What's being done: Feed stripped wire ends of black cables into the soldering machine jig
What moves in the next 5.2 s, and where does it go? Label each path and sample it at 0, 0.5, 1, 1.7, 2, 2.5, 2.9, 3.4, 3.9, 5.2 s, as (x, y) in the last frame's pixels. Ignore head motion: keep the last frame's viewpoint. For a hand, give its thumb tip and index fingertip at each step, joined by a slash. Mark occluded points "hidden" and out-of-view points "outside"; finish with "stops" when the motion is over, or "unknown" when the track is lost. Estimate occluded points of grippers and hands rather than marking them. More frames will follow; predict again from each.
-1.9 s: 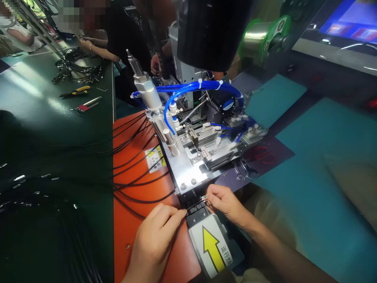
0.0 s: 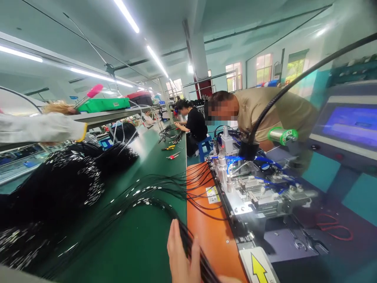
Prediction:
bundle of black cables: (184, 234) (185, 250) (180, 245) (195, 228) (195, 220) (198, 223) (199, 242) (193, 233) (195, 230) (196, 234)
black cable with stripped end: hidden hidden hidden hidden hidden hidden (217, 218) (209, 220) (210, 220) hidden
left hand: (194, 237)/(181, 222) (194, 257)/(197, 268) (183, 264)/(187, 256) (196, 269)/(195, 267) (232, 276)/(232, 244) (251, 246)/(258, 236) (259, 264)/(270, 254) (253, 242)/(258, 257) (255, 232)/(255, 244) (255, 232)/(259, 245)

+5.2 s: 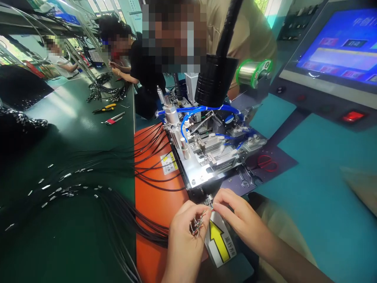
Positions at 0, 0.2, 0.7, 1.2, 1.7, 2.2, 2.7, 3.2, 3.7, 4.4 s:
bundle of black cables: (141, 225) (143, 225) (144, 222) (147, 214) (143, 225) (146, 226) (144, 226) (143, 223) (142, 228) (139, 226)
left hand: (210, 210)/(214, 220) (212, 210)/(215, 224) (212, 211)/(214, 225) (209, 210)/(215, 214) (198, 205)/(201, 211) (193, 211)/(210, 198) (193, 209)/(211, 196) (195, 209)/(211, 196) (185, 209)/(192, 219) (179, 213)/(190, 199)
right hand: (216, 202)/(220, 215) (218, 205)/(221, 217) (217, 205)/(215, 215) (215, 201)/(215, 212) (218, 194)/(216, 200) (217, 192)/(215, 200) (215, 191)/(218, 200) (215, 195)/(218, 200) (215, 194)/(218, 200) (222, 192)/(223, 202)

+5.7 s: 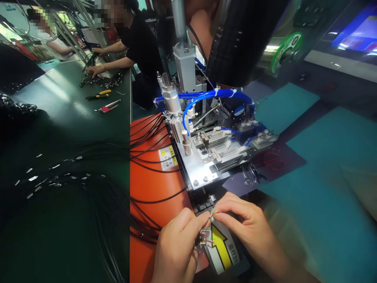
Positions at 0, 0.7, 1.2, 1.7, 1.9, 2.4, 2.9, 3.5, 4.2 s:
bundle of black cables: (135, 226) (136, 228) (136, 231) (136, 233) (136, 232) (138, 223) stops
black cable with stripped end: (147, 219) (146, 218) (147, 222) (147, 223) (147, 222) (148, 207) (149, 202) stops
left hand: (198, 229)/(213, 217) (204, 223)/(212, 215) (208, 218)/(213, 228) (210, 223)/(212, 239) (209, 223)/(213, 236) (205, 209)/(207, 208) (194, 214)/(198, 217) (195, 214)/(206, 210) (189, 212)/(213, 197)
right hand: (214, 213)/(214, 224) (214, 215)/(213, 228) (215, 210)/(221, 223) (215, 210)/(214, 221) (215, 212)/(217, 226) (224, 196)/(220, 206) (221, 193)/(217, 200) (220, 193)/(217, 201) (218, 193)/(219, 201)

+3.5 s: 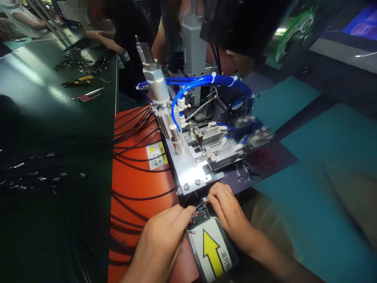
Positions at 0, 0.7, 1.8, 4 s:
bundle of black cables: (115, 242) (114, 238) (85, 237) (109, 234)
black cable with stripped end: (130, 210) (129, 206) (173, 219) (150, 222)
left hand: (185, 222)/(197, 217) (178, 217)/(205, 200) (153, 245)/(176, 216) (191, 239)/(211, 233)
right hand: (214, 196)/(210, 205) (211, 196)/(212, 205) (210, 198)/(214, 205) (221, 225)/(218, 238)

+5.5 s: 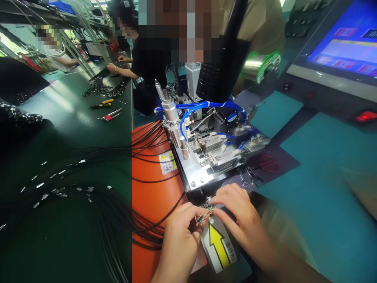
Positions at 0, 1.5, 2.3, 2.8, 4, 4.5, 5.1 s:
bundle of black cables: (138, 226) (139, 227) (142, 225) (140, 232) hidden hidden (137, 212)
black cable with stripped end: (150, 222) (151, 223) (153, 220) (147, 207) hidden hidden (148, 201)
left hand: (207, 213)/(211, 223) (207, 214)/(212, 225) (204, 217)/(213, 220) (195, 213)/(201, 215) unknown
right hand: (216, 205)/(212, 209) (214, 207)/(215, 218) (217, 204)/(216, 215) (218, 196)/(215, 202) (215, 192)/(213, 200) (214, 197)/(216, 200) (214, 196)/(217, 202)

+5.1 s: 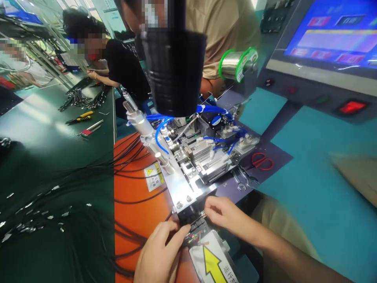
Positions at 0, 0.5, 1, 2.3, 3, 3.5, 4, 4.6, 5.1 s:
bundle of black cables: (115, 252) (112, 264) (113, 267) (106, 277) (116, 266) (115, 268) (111, 271) (116, 269) (118, 266)
black cable with stripped end: (130, 232) (128, 231) (129, 232) (140, 241) stops
black cable with stripped end: hidden hidden hidden (187, 240) (201, 237) (200, 235) (196, 235) (199, 238) (199, 235)
left hand: (177, 242)/(189, 230) (174, 241)/(185, 233) (175, 239)/(184, 232) (167, 254)/(179, 225) (191, 255)/(206, 246) (183, 271)/(203, 245) (197, 239)/(202, 241) (195, 244)/(200, 258) (192, 250)/(203, 256)
right hand: (208, 210)/(211, 218) (208, 211)/(212, 218) (208, 213)/(211, 219) (201, 237)/(198, 250) (210, 235)/(212, 247) (203, 236)/(205, 247) (200, 240)/(201, 257) (204, 228)/(207, 246) (205, 230)/(205, 246)

